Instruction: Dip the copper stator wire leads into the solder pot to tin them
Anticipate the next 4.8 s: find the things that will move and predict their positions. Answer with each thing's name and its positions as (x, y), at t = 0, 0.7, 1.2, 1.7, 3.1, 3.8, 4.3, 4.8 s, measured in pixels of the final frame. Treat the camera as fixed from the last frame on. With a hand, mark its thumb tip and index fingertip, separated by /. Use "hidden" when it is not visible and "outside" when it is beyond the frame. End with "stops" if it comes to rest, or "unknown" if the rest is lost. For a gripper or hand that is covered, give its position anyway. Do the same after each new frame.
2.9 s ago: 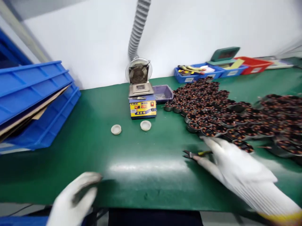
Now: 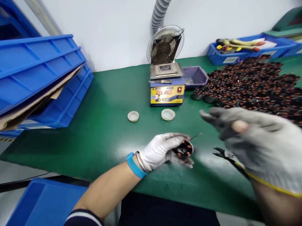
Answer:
copper-wound stator: (184, 149) (191, 136) (193, 136) (190, 138) (182, 110) (181, 106) (176, 74) (159, 51)
left hand: (184, 138)/(189, 139) (169, 134)/(166, 140) (176, 141)/(163, 146) (160, 122)/(156, 126) (159, 121)/(156, 130) (163, 123)/(160, 129) (164, 124)/(163, 128) (165, 124)/(164, 128)
right hand: (223, 123)/(225, 128) (191, 138)/(187, 125) (189, 138)/(190, 124) (188, 141)/(185, 136) (181, 116)/(182, 104) (180, 108)/(178, 103) (176, 79)/(179, 76) (156, 49)/(169, 50)

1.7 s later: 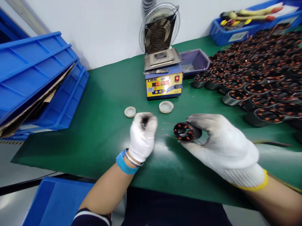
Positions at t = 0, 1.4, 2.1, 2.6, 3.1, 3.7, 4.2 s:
copper-wound stator: (187, 131) (179, 101) (178, 96) (169, 61) (149, 38) (158, 28) (165, 122)
left hand: (154, 116)/(151, 121) (155, 115)/(153, 125) (160, 117)/(157, 123) (161, 118)/(160, 122) (162, 118)/(161, 122) (162, 118)/(162, 121) (180, 130)/(166, 117)
right hand: (184, 134)/(182, 129) (179, 108)/(179, 95) (178, 99)/(176, 93) (170, 68)/(174, 64) (146, 36)/(161, 35) (149, 31)/(173, 37) (161, 126)/(167, 114)

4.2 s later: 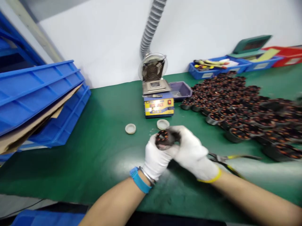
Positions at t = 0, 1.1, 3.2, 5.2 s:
copper-wound stator: (165, 139) (110, 155) stops
copper-wound stator: hidden (163, 149) (172, 162) (177, 116)
left hand: (179, 146)/(166, 135) (153, 132)/(163, 144) unknown
right hand: (162, 143)/(166, 132) (172, 152)/(174, 135) (186, 161)/(170, 138) (174, 121)/(174, 110)

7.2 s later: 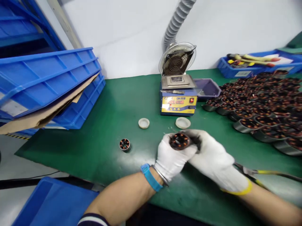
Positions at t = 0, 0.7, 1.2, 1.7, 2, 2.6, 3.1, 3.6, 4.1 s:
copper-wound stator: (180, 141) (129, 145) stops
copper-wound stator: hidden (262, 135) (176, 148) (192, 156) (196, 164) (197, 159) (190, 168) (198, 151) (200, 150)
left hand: (196, 148)/(183, 135) (150, 148)/(138, 136) (165, 131)/(186, 149) (183, 143)/(183, 148) (180, 136)/(189, 158) (195, 149)/(204, 154) (171, 134)/(197, 165) (195, 159)/(190, 164) (188, 140)/(179, 145)

